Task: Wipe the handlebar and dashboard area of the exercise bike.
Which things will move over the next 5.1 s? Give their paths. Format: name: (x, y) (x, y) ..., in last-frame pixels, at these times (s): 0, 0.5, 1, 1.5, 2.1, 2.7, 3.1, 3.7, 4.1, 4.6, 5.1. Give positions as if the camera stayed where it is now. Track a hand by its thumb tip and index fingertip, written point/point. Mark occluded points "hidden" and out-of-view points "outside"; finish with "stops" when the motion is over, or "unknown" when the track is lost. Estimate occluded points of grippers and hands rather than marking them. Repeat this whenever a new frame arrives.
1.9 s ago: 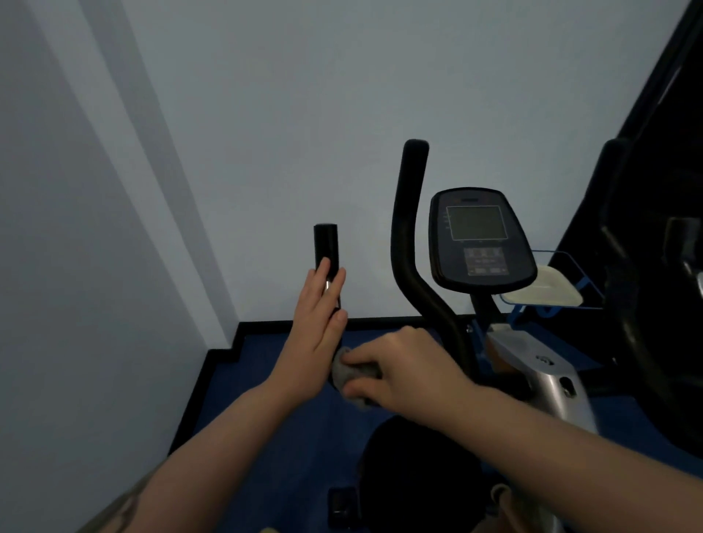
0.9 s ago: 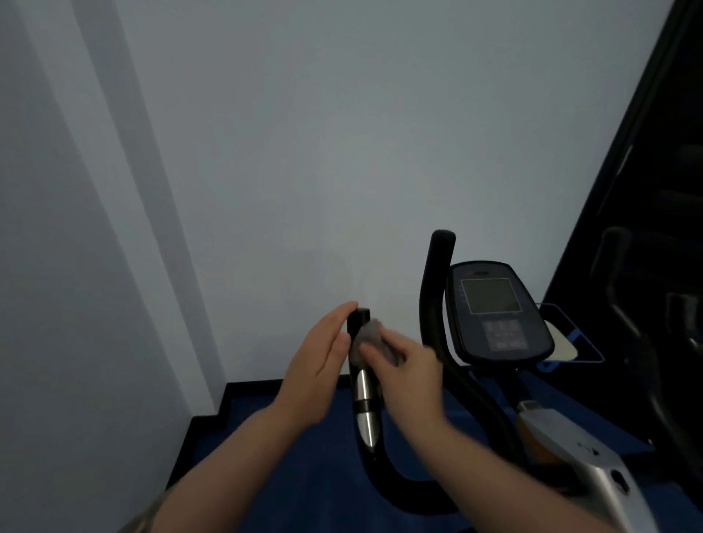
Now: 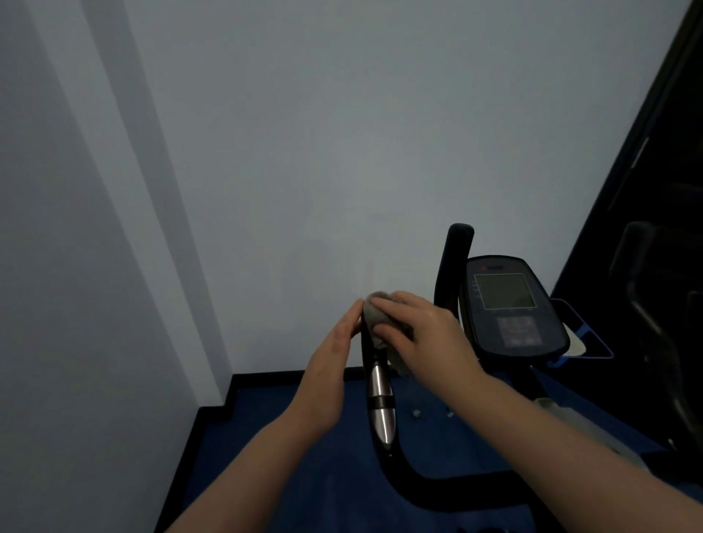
gray cleaning cloth: (379, 315) (385, 341) (415, 459) (433, 479) (438, 483) (447, 480) (524, 374) (483, 347) (502, 342) (476, 263) (473, 234)
left hand: (346, 320)/(366, 297) (361, 326)/(362, 299) (394, 367)/(365, 325) (388, 375)/(366, 329) (387, 378)/(365, 337) (408, 408)/(371, 363) (415, 384)/(384, 344) (429, 390)/(389, 352) (400, 342)/(376, 304) (408, 330)/(381, 284) (407, 329)/(382, 285)
right hand: (376, 320)/(368, 298) (373, 337)/(375, 350) (402, 470)/(422, 479) (421, 499)/(418, 488) (421, 504)/(417, 468) (445, 511)/(420, 463) (501, 368)/(494, 348) (482, 362)/(474, 333) (485, 355)/(478, 330) (470, 275)/(474, 241) (461, 251)/(459, 224)

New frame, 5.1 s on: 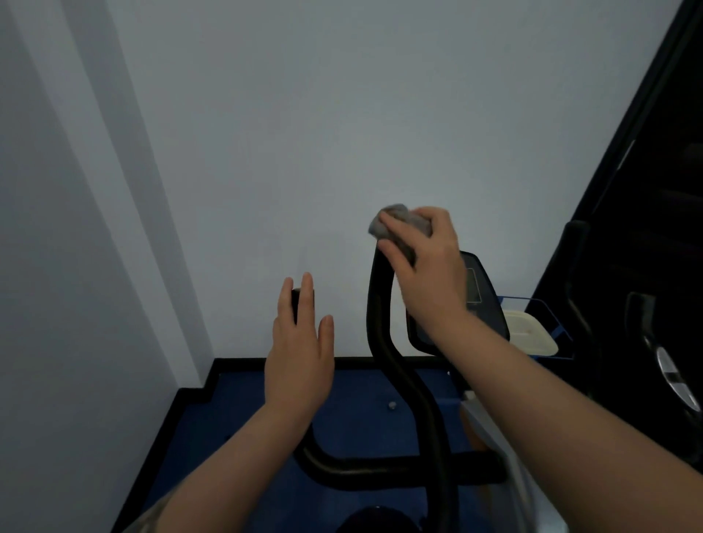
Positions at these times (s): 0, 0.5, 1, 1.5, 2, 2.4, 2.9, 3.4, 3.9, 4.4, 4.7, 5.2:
gray cleaning cloth: (398, 224) (409, 219) (400, 227) (390, 227) (391, 219) (419, 218) (400, 256) (398, 323) (396, 334) (405, 347) (440, 430) (449, 454)
left hand: (328, 314)/(306, 270) (323, 312)/(308, 270) (323, 312)/(308, 270) (322, 312)/(309, 271) (324, 312)/(308, 270) (324, 311)/(309, 270) (323, 310)/(310, 271) (335, 346)/(291, 303) (334, 349)/(292, 305) (330, 350)/(294, 307) (330, 359)/(295, 315) (317, 357)/(290, 321)
right hand: (385, 240)/(385, 213) (404, 222)/(408, 199) (391, 244)/(390, 214) (378, 246)/(375, 232) (381, 241)/(381, 230) (404, 233)/(398, 215) (400, 272)/(390, 251) (392, 335)/(373, 323) (394, 347)/(376, 326) (399, 350)/(389, 321) (431, 445)/(420, 426) (432, 464)/(420, 452)

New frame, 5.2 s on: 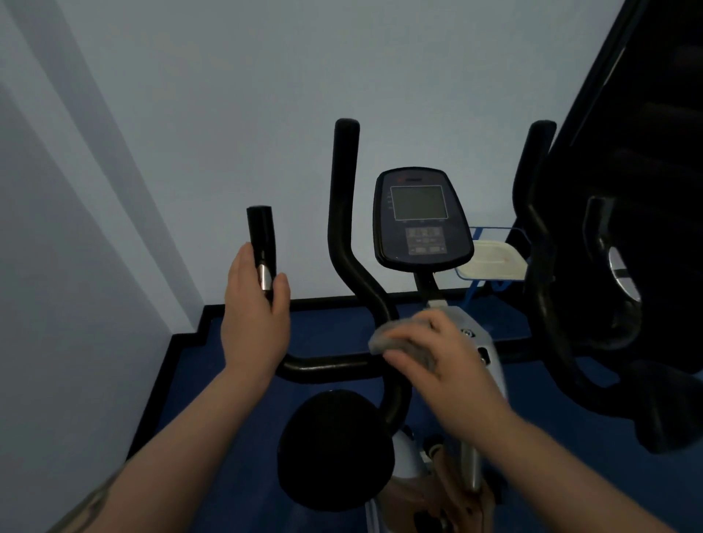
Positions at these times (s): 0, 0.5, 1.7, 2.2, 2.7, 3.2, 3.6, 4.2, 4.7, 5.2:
gray cleaning cloth: (398, 341) (408, 371) (398, 366) (407, 422) (403, 407) (318, 409) (326, 418) (336, 426) (348, 455) (346, 446)
left hand: (277, 271)/(247, 238) (296, 345)/(264, 301) (310, 382)/(320, 341) (306, 381)/(320, 341) (297, 384)/(314, 349) (288, 399)/(295, 349) (288, 400)/(300, 355) (291, 401)/(303, 357) (304, 423)/(335, 384) (304, 425)/(335, 381)
right hand: (383, 351)/(371, 341) (398, 384)/(386, 374) (390, 382)/(385, 360) (397, 432)/(385, 410) (400, 386)/(389, 386) (322, 384)/(314, 384) (332, 397)/(321, 392) (345, 418)/(332, 388) (335, 450)/(342, 454) (343, 433)/(370, 402)

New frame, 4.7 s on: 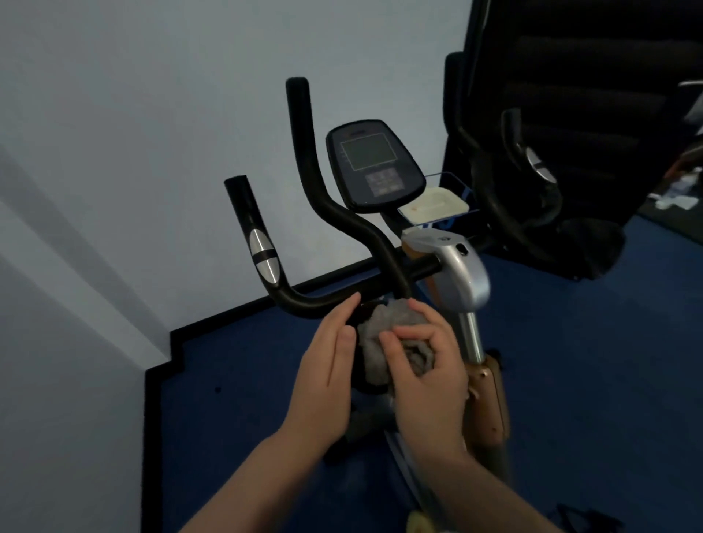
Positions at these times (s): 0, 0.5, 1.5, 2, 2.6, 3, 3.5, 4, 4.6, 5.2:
gray cleaning cloth: (391, 339) (386, 335) (378, 341) (381, 340) (421, 321) (391, 297) (410, 338) (417, 346) (367, 323) (373, 324)
left hand: (349, 327)/(360, 296) (349, 329)/(358, 296) (343, 324)/(350, 292) (343, 325)/(350, 293) (345, 327)/(352, 293) (344, 325)/(343, 290) (343, 326)/(342, 290) (342, 327)/(345, 291) (339, 332)/(323, 297) (344, 333)/(308, 297)
right hand: (379, 340)/(387, 338) (381, 326)/(394, 295) (381, 317)/(362, 289) (373, 322)/(375, 287) (440, 302)/(423, 295) (367, 292)/(361, 284) (392, 330)/(398, 302) (399, 328)/(413, 302) (332, 283)/(328, 298) (324, 292)/(338, 323)

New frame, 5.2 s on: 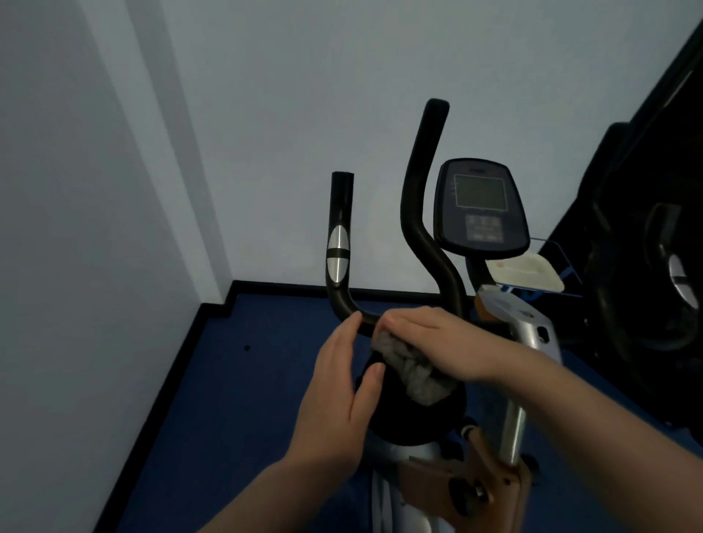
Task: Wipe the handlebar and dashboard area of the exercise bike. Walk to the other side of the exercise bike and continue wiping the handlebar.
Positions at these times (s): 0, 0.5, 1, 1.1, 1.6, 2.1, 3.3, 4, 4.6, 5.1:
gray cleaning cloth: (413, 368) (394, 381) (387, 356) (397, 372) (430, 384) (434, 377) (473, 294) (472, 328) (302, 272) (124, 291)
left hand: (380, 364)/(361, 311) (383, 364)/(361, 303) (382, 363)/(378, 312) (385, 365)/(379, 313) (380, 362)/(395, 319) (378, 364)/(402, 330) (426, 317)/(428, 303) (414, 317)/(422, 304) (271, 237)/(277, 246) (212, 223)/(198, 235)
right hand: (378, 313)/(379, 350) (355, 332)/(367, 355) (390, 330)/(389, 326) (406, 337)/(407, 336) (436, 366)/(450, 344) (447, 360)/(457, 351) (477, 297)/(473, 285) (473, 336)/(466, 318) (361, 229)/(358, 226) (179, 283)/(178, 231)

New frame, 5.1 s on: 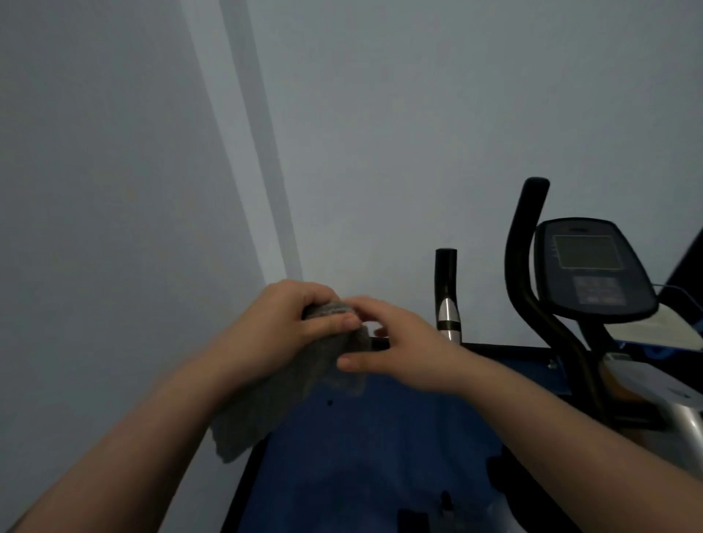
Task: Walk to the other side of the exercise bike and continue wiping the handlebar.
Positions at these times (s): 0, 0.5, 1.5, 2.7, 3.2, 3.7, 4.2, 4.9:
gray cleaning cloth: (297, 374) (320, 403) (359, 373) (358, 439) (382, 483) outside outside hidden
left hand: (365, 317)/(348, 325) (299, 309)/(288, 346) (304, 325)/(308, 316) (363, 395)/(374, 393) (329, 466)/(333, 453) (327, 521)/(333, 512) outside unknown
right hand: (333, 365)/(325, 318) (342, 323)/(350, 350) (348, 301)/(345, 316) (361, 419)/(366, 383) (390, 473)/(403, 470) outside/(407, 532) outside unknown

